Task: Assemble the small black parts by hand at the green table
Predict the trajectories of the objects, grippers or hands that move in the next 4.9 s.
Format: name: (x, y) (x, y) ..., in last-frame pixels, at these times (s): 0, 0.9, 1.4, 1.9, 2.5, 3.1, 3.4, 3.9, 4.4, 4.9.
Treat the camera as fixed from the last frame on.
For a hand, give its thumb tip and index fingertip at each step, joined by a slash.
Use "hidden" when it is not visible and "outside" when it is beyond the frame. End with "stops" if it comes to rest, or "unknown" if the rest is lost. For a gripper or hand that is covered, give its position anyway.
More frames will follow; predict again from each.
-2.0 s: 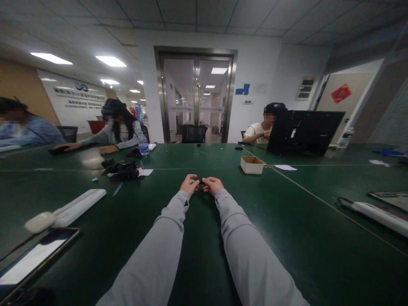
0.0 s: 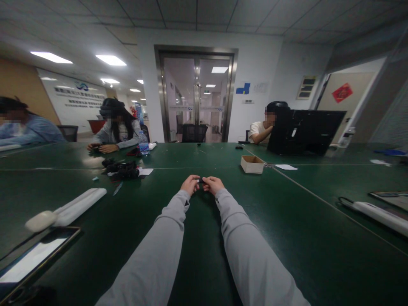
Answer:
left hand: (197, 181)/(200, 178) (197, 175)/(200, 179) (196, 175)/(197, 177) (199, 178)/(197, 181) (197, 174)/(197, 186) stops

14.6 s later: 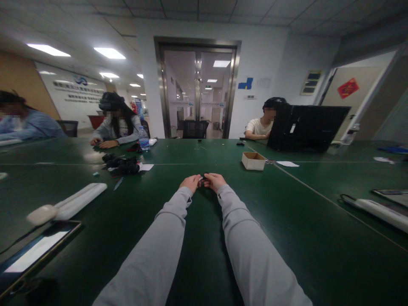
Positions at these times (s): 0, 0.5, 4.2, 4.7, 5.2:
small black part with metal tip: (203, 178) (203, 177) (196, 183) (180, 180) (194, 174)
left hand: (200, 176)/(200, 184) (201, 176)/(200, 181) (196, 182)/(195, 182) (180, 177)/(180, 176) (194, 171)/(193, 172)

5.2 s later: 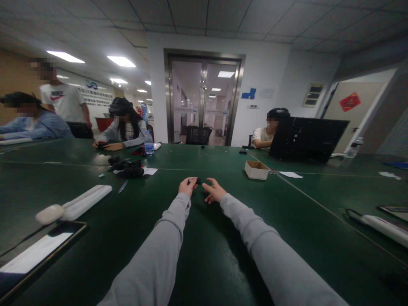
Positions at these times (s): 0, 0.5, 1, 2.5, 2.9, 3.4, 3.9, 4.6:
left hand: (198, 178)/(197, 179) (196, 176)/(198, 180) (199, 183)/(198, 180) (200, 185)/(198, 181) (199, 180)/(196, 184) (198, 181)/(196, 188) (197, 181)/(197, 182) (196, 184)/(197, 180)

